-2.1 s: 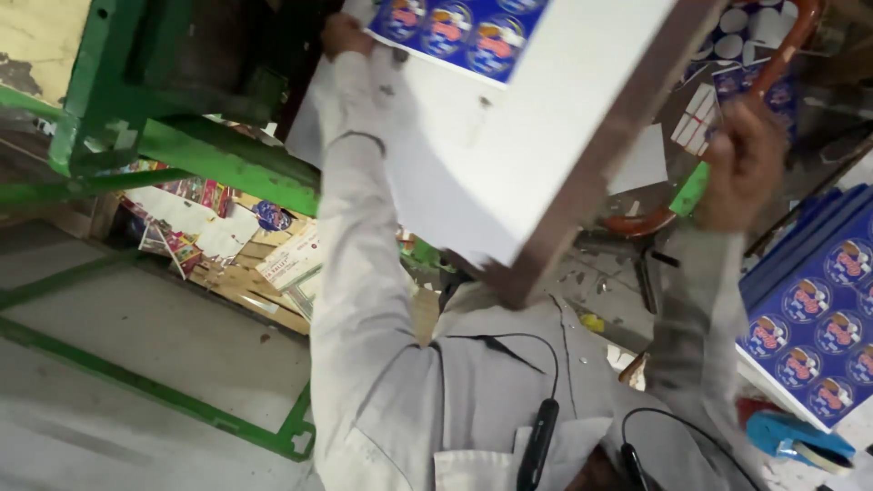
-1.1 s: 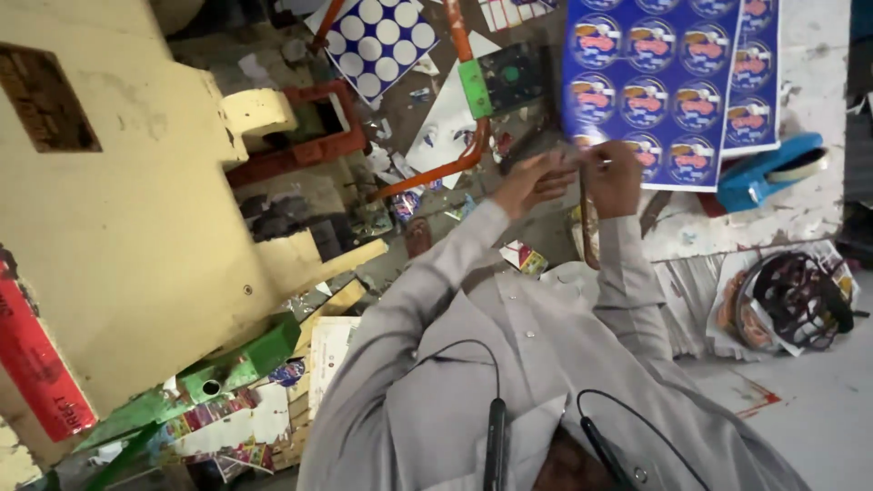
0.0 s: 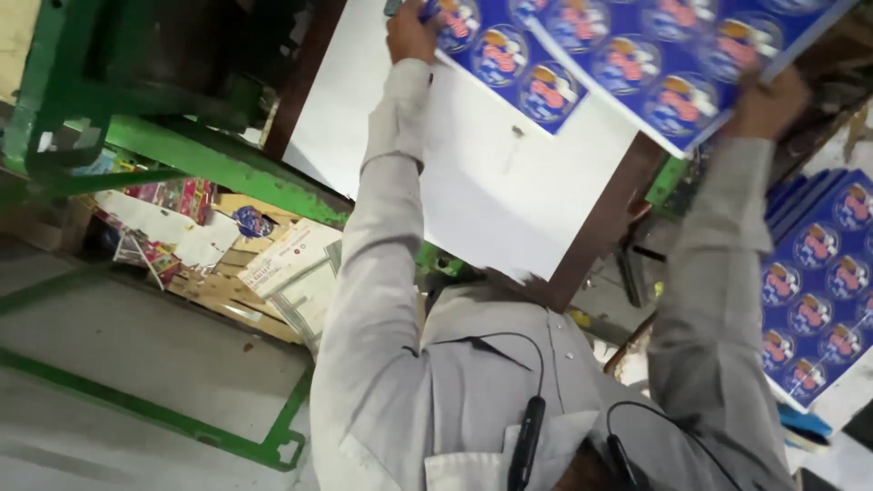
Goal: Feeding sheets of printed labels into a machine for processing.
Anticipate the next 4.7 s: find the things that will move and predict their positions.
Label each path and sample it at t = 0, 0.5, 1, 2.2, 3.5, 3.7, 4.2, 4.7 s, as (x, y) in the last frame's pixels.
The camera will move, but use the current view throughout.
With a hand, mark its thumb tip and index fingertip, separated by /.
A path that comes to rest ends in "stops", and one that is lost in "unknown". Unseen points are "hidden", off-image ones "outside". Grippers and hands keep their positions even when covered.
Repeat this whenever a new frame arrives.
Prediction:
blue printed label sheet: (505, 55) outside hidden hidden hidden hidden hidden hidden
blue printed label sheet: (675, 41) (796, 152) (850, 204) (540, 15) hidden hidden hidden hidden
blue printed label sheet: (821, 286) (821, 286) (821, 286) (821, 286) (857, 280) (853, 260) (836, 253) (547, 45)
left hand: (449, 19)/(427, 11) outside (641, 184)/(640, 150) (444, 2)/outside (685, 245)/(686, 244) (706, 277)/(705, 277) (773, 292)/(766, 277) (457, 46)/(445, 45)
right hand: (746, 58)/(752, 49) (836, 255)/(842, 251) (779, 292)/(795, 283) (641, 8)/outside (752, 306)/(773, 315) (768, 294)/(777, 302) (789, 328)/(805, 321) (628, 50)/(638, 23)

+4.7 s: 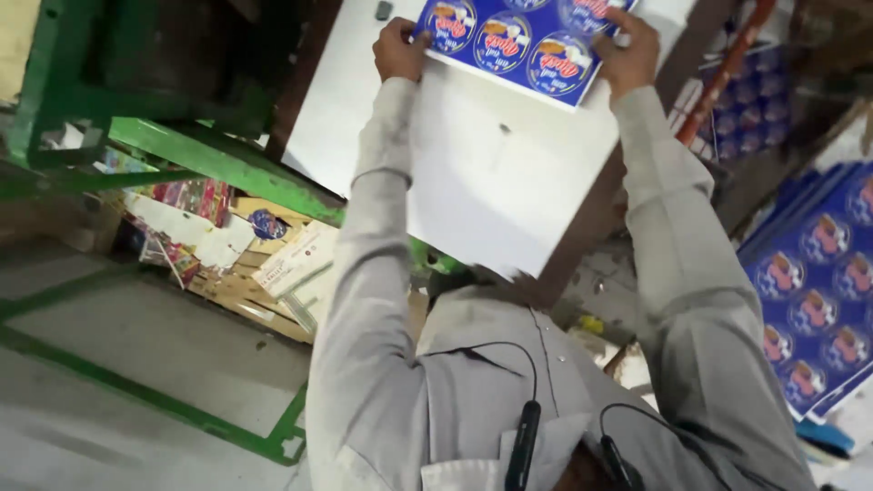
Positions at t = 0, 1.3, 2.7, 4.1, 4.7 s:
blue printed label sheet: (823, 293) (855, 297) (488, 29) hidden hidden
blue printed label sheet: hidden (837, 343) (837, 343) (719, 247) (560, 23)
left hand: (430, 31)/(419, 30) (684, 268)/(688, 266) (392, 14)/(380, 6) (693, 269)/(718, 251) (460, 7)/(450, 5)
right hand: (599, 39)/(610, 11) (713, 312)/(727, 314) (674, 102)/(692, 79) (702, 339)/(719, 321) (658, 27)/(661, 1)

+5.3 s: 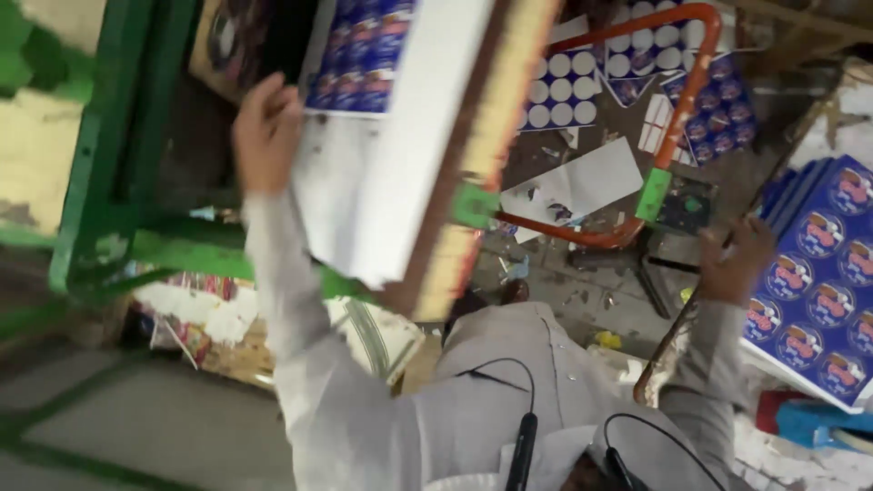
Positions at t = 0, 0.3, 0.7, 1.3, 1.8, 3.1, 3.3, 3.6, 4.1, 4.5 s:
blue printed label sheet: (818, 273) (818, 273) (852, 252) (658, 234) (472, 62) hidden hidden hidden hidden hidden
blue printed label sheet: hidden hidden hidden (826, 266) (826, 266) outside (811, 238) (722, 256) (504, 83) (441, 56)
left hand: (298, 112)/(281, 86) (437, 254)/(441, 241) (668, 252)/(673, 246) (615, 271)/(640, 254) (390, 85)/(381, 83) (696, 246)/(706, 248) (701, 272)/(702, 257) (676, 275)/(692, 249) (402, 97)/(404, 95) (350, 88)/(341, 86)
right hand: (702, 241)/(728, 232) (728, 301)/(758, 306) (730, 296)/(740, 291) (663, 288)/(649, 273) (552, 73)/(554, 50) (768, 294)/(781, 291) (745, 309)/(766, 306) (710, 324)/(716, 301) (614, 93)/(607, 67) (595, 86)/(604, 59)

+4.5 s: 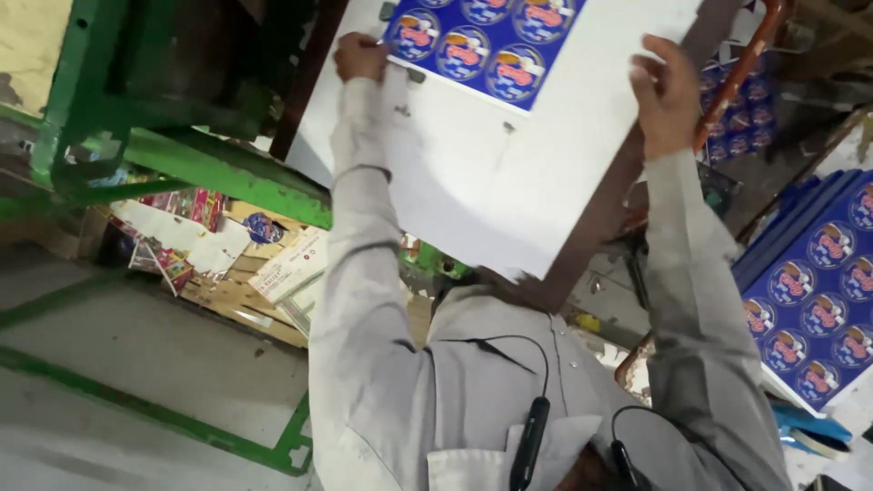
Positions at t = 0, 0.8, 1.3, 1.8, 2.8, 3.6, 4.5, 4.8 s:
blue printed label sheet: (480, 30) hidden hidden (531, 41) hidden hidden hidden hidden
blue printed label sheet: (818, 293) (849, 302) (793, 263) (755, 156) (395, 7) hidden hidden hidden
blue printed label sheet: hidden hidden (853, 290) (853, 290) (853, 290) (784, 276) (545, 39) (492, 27)
left hand: (384, 48)/(375, 45) (573, 199)/(583, 188) (675, 280)/(685, 265) (563, 180)/(572, 166) (300, 105)/(288, 88) (699, 293)/(705, 289) (452, 45)/(445, 43) (402, 52)/(388, 49)
right hand: (635, 76)/(648, 51) (753, 327)/(761, 335) (744, 345)/(769, 344) (740, 234)/(737, 196) (763, 264)/(799, 262) (728, 319)/(742, 315) (649, 61)/(650, 37) (616, 64)/(643, 28)

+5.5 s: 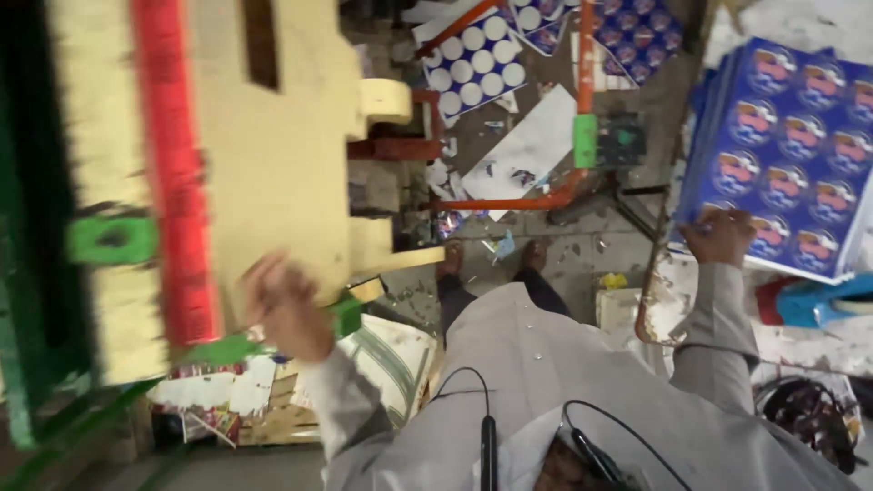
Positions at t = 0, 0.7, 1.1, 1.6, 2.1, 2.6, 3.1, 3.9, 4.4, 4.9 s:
blue printed label sheet: (795, 157) (711, 137) (541, 113) (312, 99) (134, 124) hidden hidden hidden hidden hidden
blue printed label sheet: hidden hidden (750, 162) (750, 162) (750, 162) (791, 148) (648, 164) (327, 106) (218, 133) (218, 133)
blue printed label sheet: hidden hidden hidden hidden hidden hidden (761, 155) (761, 155) (761, 155) (788, 151)
left hand: (285, 272)/(284, 262) (655, 212)/(661, 198) (426, 199)/(436, 177) (249, 158)/(237, 161) (135, 286)/(127, 268) (556, 190)/(570, 188) (588, 218)/(599, 190) (271, 144)/(259, 144) (148, 190)/(133, 179) (474, 182)/(489, 175)
right hand: (682, 226)/(705, 220) (745, 232)/(760, 222) (628, 216)/(614, 177) (373, 113)/(369, 86) (651, 202)/(679, 193) (703, 210)/(711, 210) (666, 254)/(685, 230) (409, 88)/(413, 62) (636, 189)/(665, 168) (707, 218)/(716, 219)

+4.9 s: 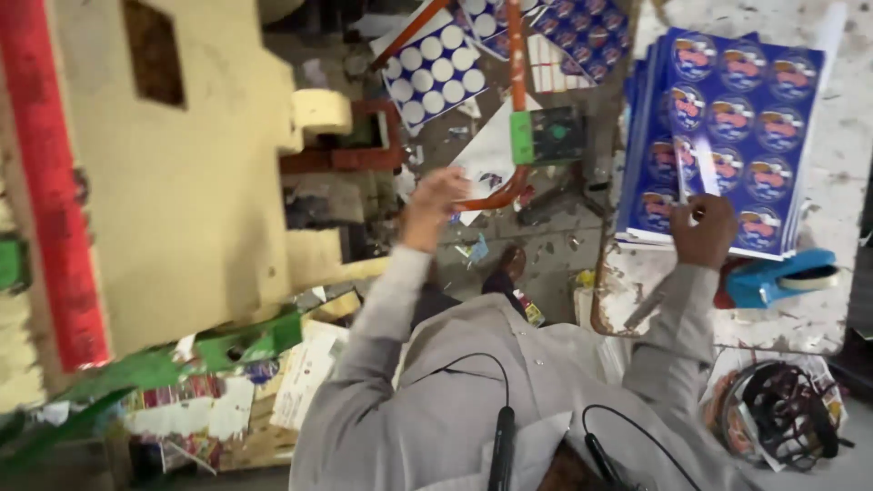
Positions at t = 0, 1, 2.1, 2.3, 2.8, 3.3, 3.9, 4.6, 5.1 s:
blue printed label sheet: (739, 143) (423, 136) hidden hidden hidden hidden hidden hidden hidden
blue printed label sheet: hidden (733, 151) (733, 151) (748, 141) (653, 132) (449, 125) (305, 98) hidden hidden
blue printed label sheet: hidden hidden hidden hidden (748, 138) (748, 138) (748, 138) (753, 138) (687, 143)
left hand: (448, 183)/(463, 176) (327, 231)/(330, 212) (218, 319)/(226, 309) (398, 197)/(404, 185) (570, 198)/(569, 173) (345, 213)/(344, 181) (244, 149)/(227, 151) (281, 251)/(290, 241) (602, 207)/(610, 202)
right hand: (671, 209)/(680, 210) (519, 164)/(504, 143) (642, 223)/(675, 215) (663, 218)/(680, 217) (652, 235)/(667, 227) (561, 171)/(542, 128) (392, 103)/(391, 81) (650, 218)/(666, 213) (641, 214)/(649, 210)

